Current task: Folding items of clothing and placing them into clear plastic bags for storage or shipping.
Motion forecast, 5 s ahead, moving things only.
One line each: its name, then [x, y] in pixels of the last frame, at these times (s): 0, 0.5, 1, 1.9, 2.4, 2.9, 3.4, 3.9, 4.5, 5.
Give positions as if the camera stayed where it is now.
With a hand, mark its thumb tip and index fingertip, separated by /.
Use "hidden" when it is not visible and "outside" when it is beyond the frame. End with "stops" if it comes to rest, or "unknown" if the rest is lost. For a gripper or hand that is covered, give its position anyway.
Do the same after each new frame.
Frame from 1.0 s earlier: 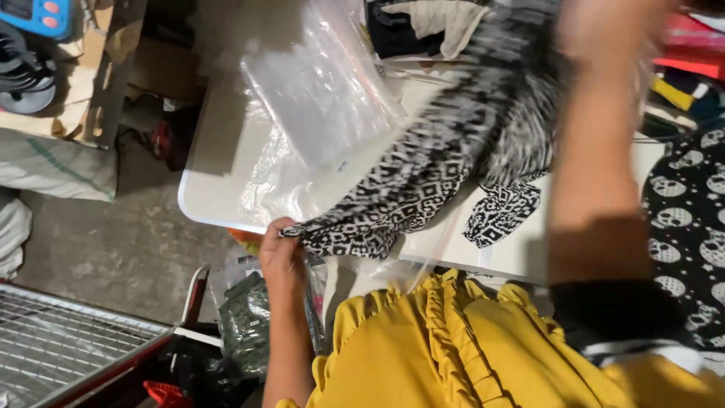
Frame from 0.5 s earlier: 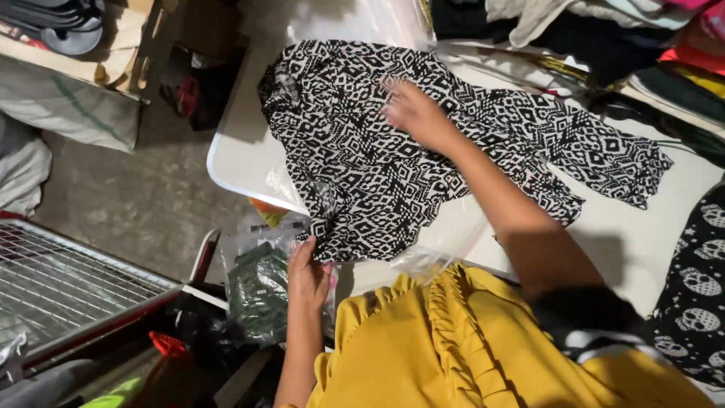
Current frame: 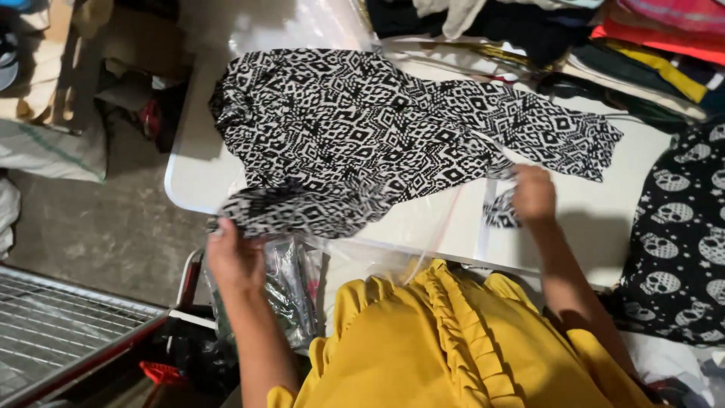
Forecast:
black and white patterned garment: [385, 136] [430, 148] [521, 152] [526, 137] [527, 128] [523, 130] [512, 135] [467, 169] [433, 192] [420, 202]
clear plastic bag with red strip: [408, 232] [408, 232] [377, 209] [360, 148] [333, 62] [330, 107] stops
stack of clear plastic bags: [300, 28] [300, 28] [300, 28] [315, 54] outside outside [293, 29] stops
left hand: [224, 217]/[236, 205] [397, 246]/[402, 227] [306, 196]/[261, 180] [277, 79]/[247, 80] outside outside [410, 166]/[410, 159] [400, 196]/[398, 182] [303, 207]/[327, 206] [318, 185]/[324, 182]
right hand: [521, 185]/[518, 168] [429, 229]/[433, 171] [493, 175]/[496, 159] [495, 173]/[512, 163] [495, 170]/[509, 158] [492, 178]/[507, 152] [474, 179]/[490, 164] [447, 216]/[435, 195] [533, 209]/[547, 185] [558, 195]/[563, 177]

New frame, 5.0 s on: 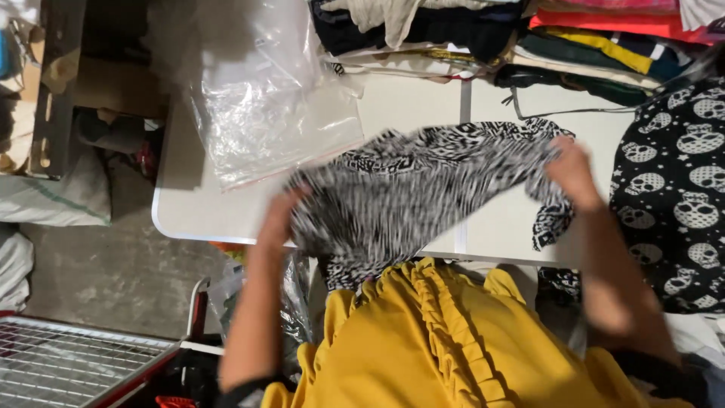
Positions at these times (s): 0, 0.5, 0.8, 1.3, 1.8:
black and white patterned garment: [408, 193] [360, 36] [409, 133] [419, 164] [431, 183]
left hand: [302, 188]/[309, 186] [160, 86]/[107, 44] [266, 214]/[258, 200] [222, 213]/[234, 222] [209, 242]/[216, 236]
right hand: [546, 166]/[548, 148] [631, 67]/[689, 20] [603, 185]/[608, 178] [645, 214]/[647, 215] [687, 248]/[686, 246]

